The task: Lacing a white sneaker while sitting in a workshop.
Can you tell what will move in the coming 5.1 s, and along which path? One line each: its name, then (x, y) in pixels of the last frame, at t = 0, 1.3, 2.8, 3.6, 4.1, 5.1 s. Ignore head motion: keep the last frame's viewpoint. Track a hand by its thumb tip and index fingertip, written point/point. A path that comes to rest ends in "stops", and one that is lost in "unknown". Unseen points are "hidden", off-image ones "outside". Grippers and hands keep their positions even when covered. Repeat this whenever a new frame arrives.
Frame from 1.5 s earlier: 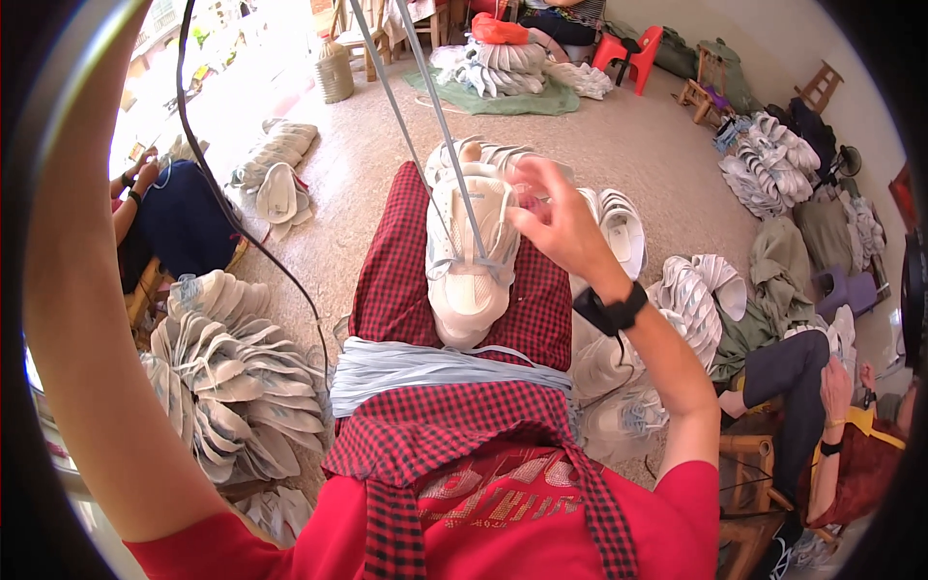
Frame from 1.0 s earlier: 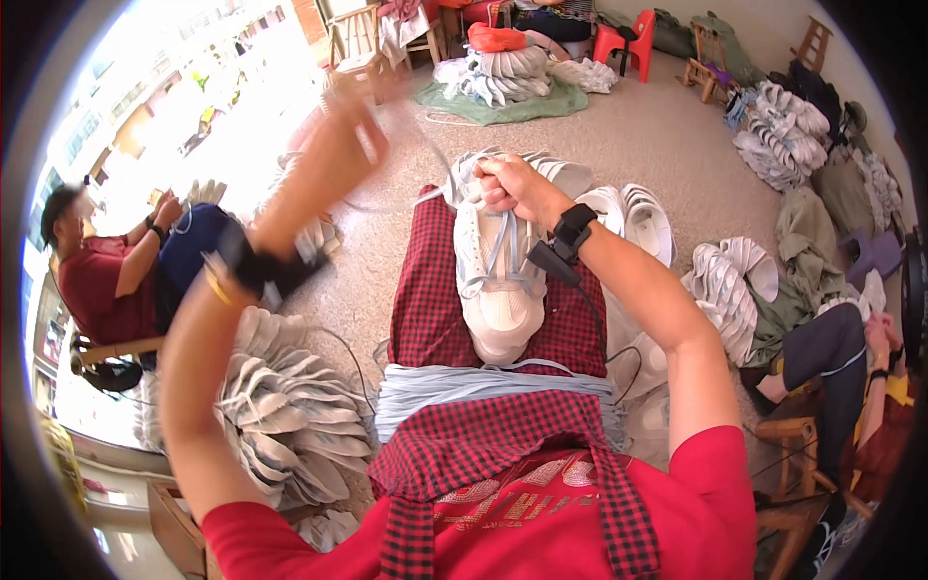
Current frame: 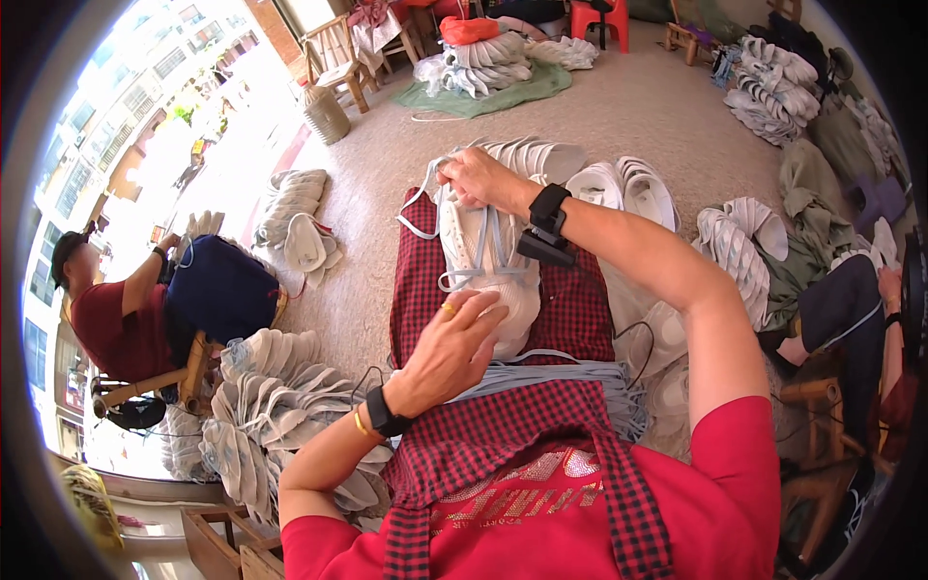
light blue shoelace: (486, 244) (497, 249) (477, 256) (466, 254) (487, 277) (426, 224)
left hand: (481, 336)/(501, 308) (488, 288)/(478, 275) (502, 234)/(504, 206) (496, 228)/(486, 224) (518, 248)/(499, 224) (521, 267)/(512, 259)
right hand: (439, 171)/(442, 179) (470, 170)/(474, 186) (515, 209)/(513, 200) (477, 203)/(491, 202) (516, 203)/(531, 204) (435, 157)/(425, 160)

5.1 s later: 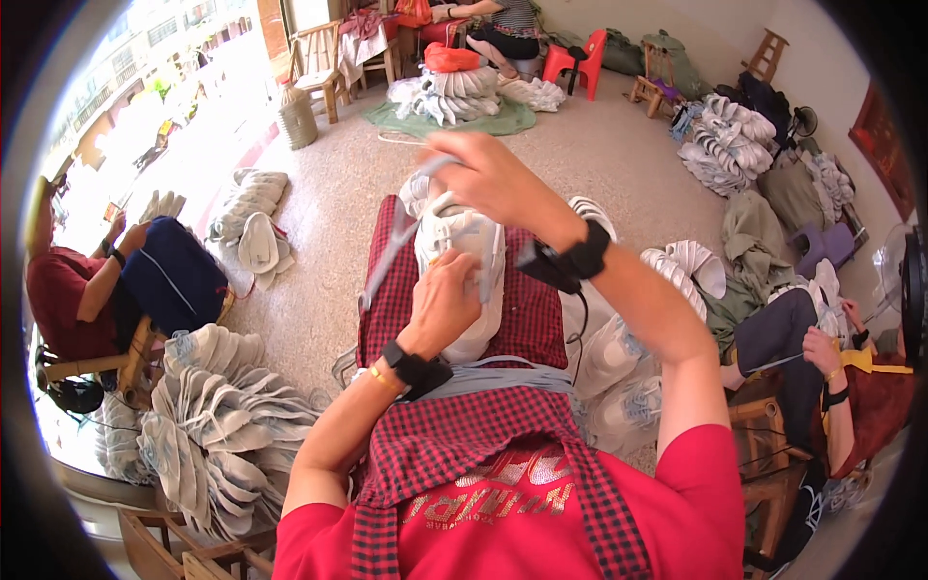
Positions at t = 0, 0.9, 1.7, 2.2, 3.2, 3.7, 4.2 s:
light blue shoelace: (413, 225) (522, 231) (453, 277) (458, 287) (458, 282) (483, 305) (460, 280)
left hand: (484, 281)/(476, 273) (423, 286)/(423, 282) (270, 266)/(279, 269) (192, 262)/(198, 254) (336, 286)/(336, 277) (44, 329)/(40, 310) unknown
right hand: (434, 165)/(422, 166) (559, 1)/(500, 5) (693, 113)/(686, 106) (642, 235)/(638, 227) (616, 254)/(607, 248) (839, 182)/(835, 172) unknown

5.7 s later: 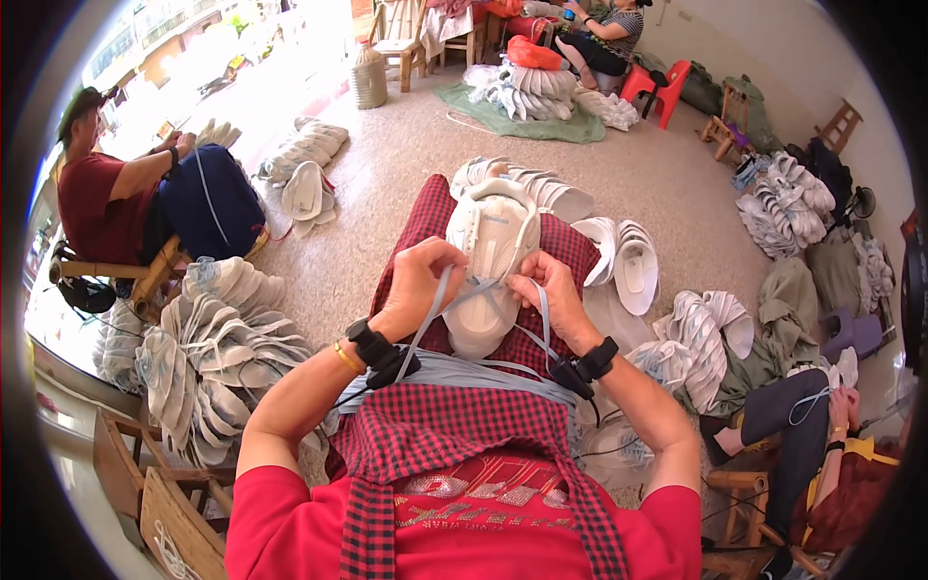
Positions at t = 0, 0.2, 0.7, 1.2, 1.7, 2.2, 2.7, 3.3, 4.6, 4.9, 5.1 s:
light blue shoelace: (484, 289) (493, 284) (485, 293) (486, 291) (491, 296) (475, 287) (506, 291) (498, 284) (483, 237) (500, 242) (492, 255)
left hand: (459, 269)/(460, 263) (472, 274)/(479, 261) (471, 269)/(483, 259) (453, 270)/(467, 267) (452, 275)/(476, 272) (465, 264)/(464, 264) (496, 267)/(496, 270) (505, 235)/(518, 249) unknown
right hand: (509, 277)/(521, 275) (517, 282)/(527, 268) (528, 290)/(514, 269) (521, 292)/(517, 277) (545, 279)/(518, 279) (510, 244)/(510, 236) (509, 237)/(506, 229) (512, 217)/(513, 210) (469, 219)/(459, 203) (520, 170)/(512, 182) (512, 180)/(504, 191)

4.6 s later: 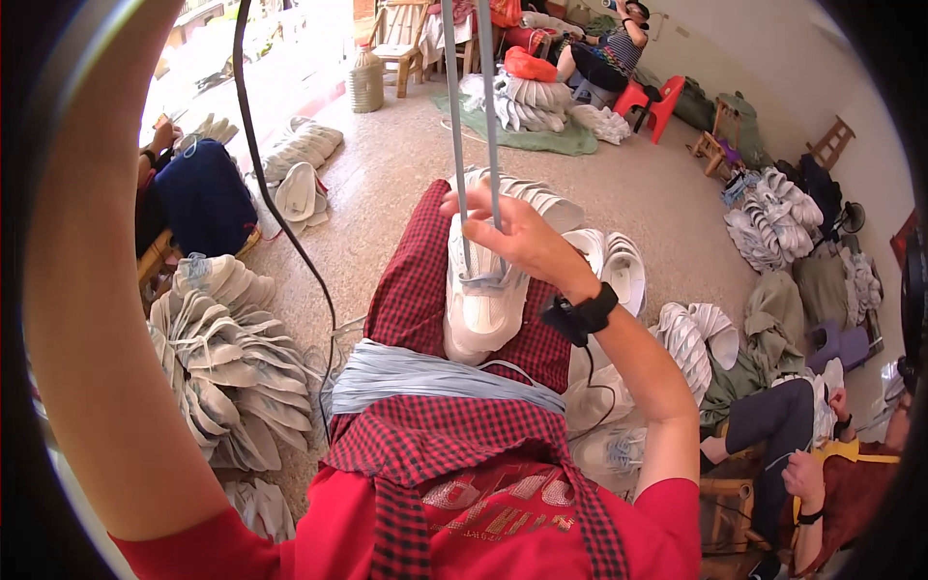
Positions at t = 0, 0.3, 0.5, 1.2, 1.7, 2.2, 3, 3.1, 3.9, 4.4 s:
light blue shoelace: (481, 239) (496, 246) (488, 259) (485, 251) (486, 252) (483, 252) (488, 248) (487, 249) (485, 247) (580, 218)
right hand: (469, 221)/(459, 206) (518, 177)/(510, 188) (510, 186)/(501, 196) (506, 185)/(494, 199) (499, 186)/(491, 199) (498, 184)/(491, 198) (495, 186)/(490, 198) (495, 187)/(490, 199) (498, 152)/(479, 189) (676, 103)/(639, 147)

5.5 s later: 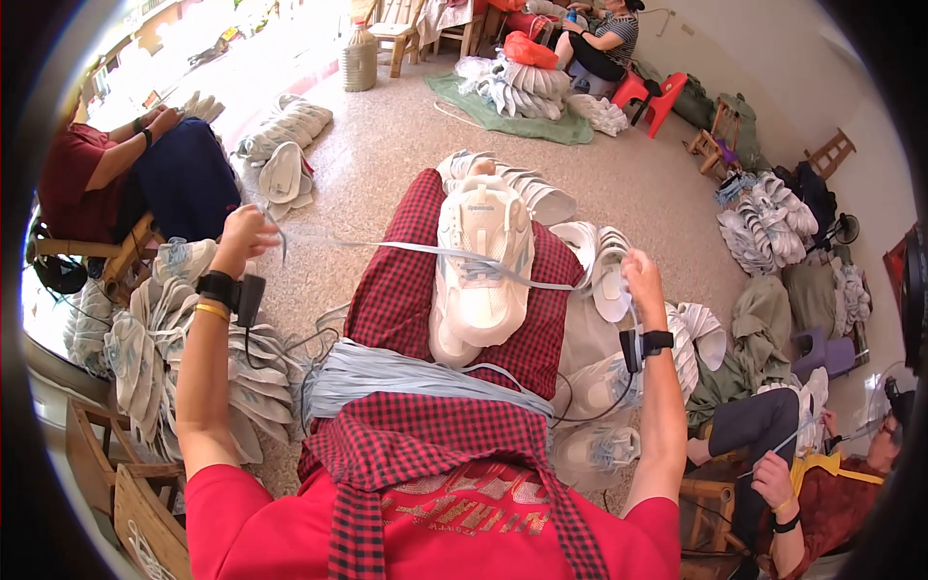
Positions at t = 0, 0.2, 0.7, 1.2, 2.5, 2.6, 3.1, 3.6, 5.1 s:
light blue shoelace: (481, 264) (481, 265) (485, 265) (483, 271) (478, 267) (482, 267) (476, 269) (474, 267) (522, 355)
left hand: (260, 210)/(270, 210) (360, 217)/(366, 211) (472, 273)/(472, 269) (461, 283)/(465, 266) (435, 266)/(436, 246) (436, 267)/(440, 246) (414, 256)/(418, 249) (383, 245)/(388, 238) (60, 240)/(59, 226)
right hand: (626, 257)/(619, 257) (548, 264)/(540, 247) (503, 273)/(508, 267) (505, 272)/(502, 258) (526, 254)/(530, 271) (532, 257)/(538, 259) (524, 279)/(523, 264) (599, 246)/(588, 221) (853, 358)/(850, 355)

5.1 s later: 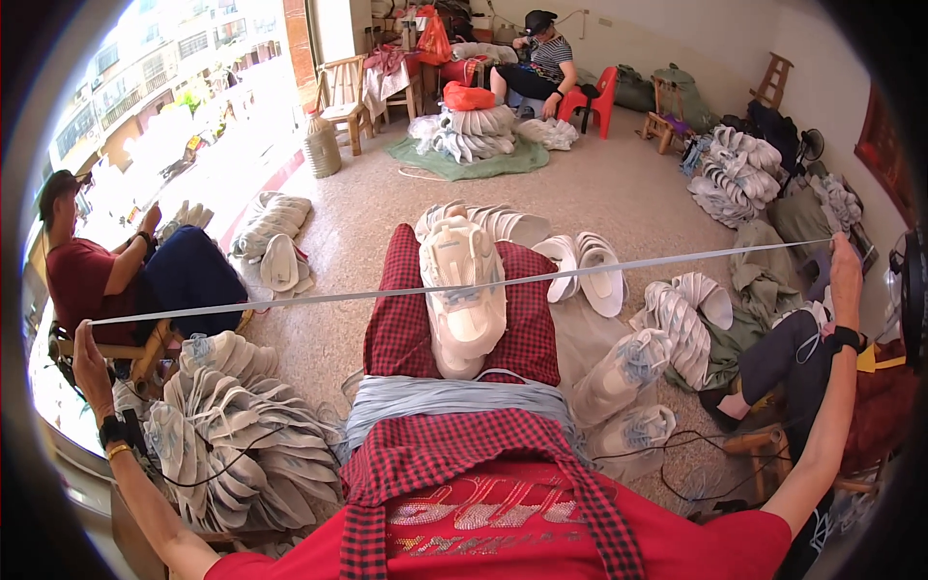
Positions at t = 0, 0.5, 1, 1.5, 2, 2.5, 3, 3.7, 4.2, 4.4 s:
light blue shoelace: (463, 290) (466, 297) (464, 299) (461, 299) (462, 300) (463, 309) (462, 304) stops
left hand: (87, 332)/(84, 320) (253, 243)/(260, 231) (429, 284)/(426, 284) (431, 293)/(427, 294) (436, 293)/(431, 293) (426, 295)/(442, 283) (416, 300)/(432, 296) (465, 251)/(458, 260) (462, 255)/(467, 265) (442, 233)/(449, 243)
right hand: (838, 246)/(834, 246) (553, 271)/(547, 265) (494, 284)/(494, 279) (482, 283)/(481, 270) (487, 285)/(486, 277) (483, 279)/(480, 271) (499, 286)/(481, 291) (471, 243)/(458, 253) (468, 249)/(461, 255) (471, 270)/(463, 256)

